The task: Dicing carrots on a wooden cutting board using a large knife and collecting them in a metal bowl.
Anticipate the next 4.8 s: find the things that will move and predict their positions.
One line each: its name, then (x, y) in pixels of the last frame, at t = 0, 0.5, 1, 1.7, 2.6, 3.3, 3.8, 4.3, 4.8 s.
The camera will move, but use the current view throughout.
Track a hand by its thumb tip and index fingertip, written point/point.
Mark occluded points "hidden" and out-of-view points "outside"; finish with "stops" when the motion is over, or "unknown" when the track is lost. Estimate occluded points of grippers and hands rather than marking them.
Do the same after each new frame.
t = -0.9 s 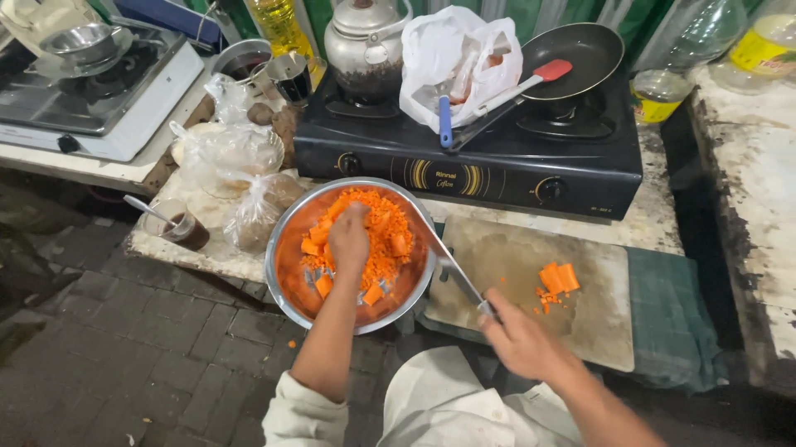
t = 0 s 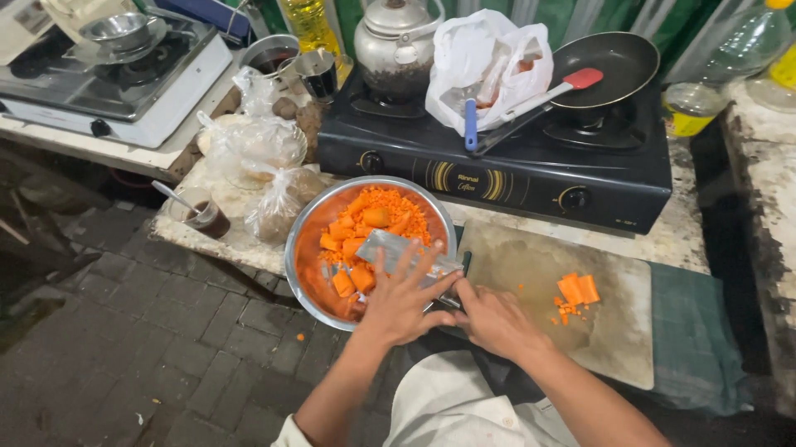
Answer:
large steel cleaver with black handle: (423, 262) (487, 306) (660, 385) (621, 393) (580, 373) (461, 303) (550, 316) (667, 343) (619, 332)
small pile of diced carrot: (563, 310) (563, 310) (563, 310) (572, 316) (544, 307) (410, 243) hidden hidden hidden
sliced carrot chunk: (570, 289) (570, 289) (570, 289) (570, 289) (570, 289) (570, 289) (570, 289) (579, 297) (548, 318)
left hand: (459, 324)/(460, 273) (403, 266)/(374, 233) (514, 300)/(525, 281) (560, 311)/(574, 309) (547, 323)/(547, 294) (417, 257)/(398, 237) (391, 242)/(384, 251) (569, 289)/(602, 283) (554, 315)/(556, 315)
right hand: (455, 315)/(464, 300) (521, 354)/(532, 346) (697, 430)/(682, 418) (658, 442)/(649, 425) (611, 412)/(604, 402) (490, 324)/(490, 320) (595, 375)/(590, 357) (685, 402)/(686, 389) (640, 389)/(636, 376)

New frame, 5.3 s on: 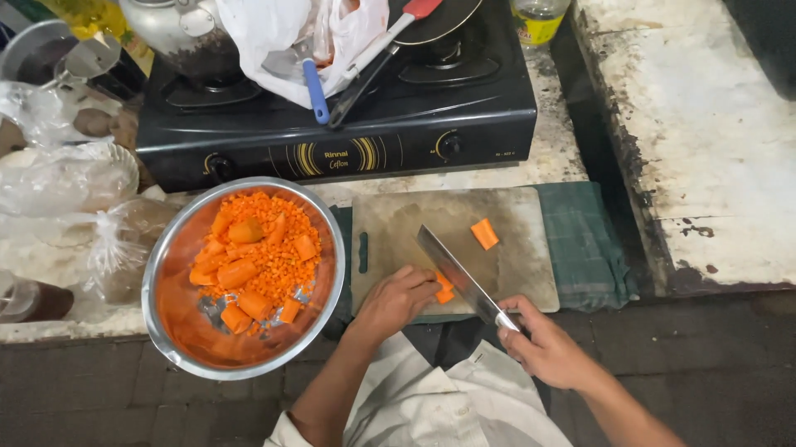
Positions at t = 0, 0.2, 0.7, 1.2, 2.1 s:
large steel cleaver with black handle: (470, 287) (463, 290) (459, 276) (444, 278) (458, 275)
right hand: (502, 330)/(498, 321) (497, 337)/(490, 323) (490, 316)/(492, 307) (478, 316)/(481, 310) (481, 322)/(493, 320)

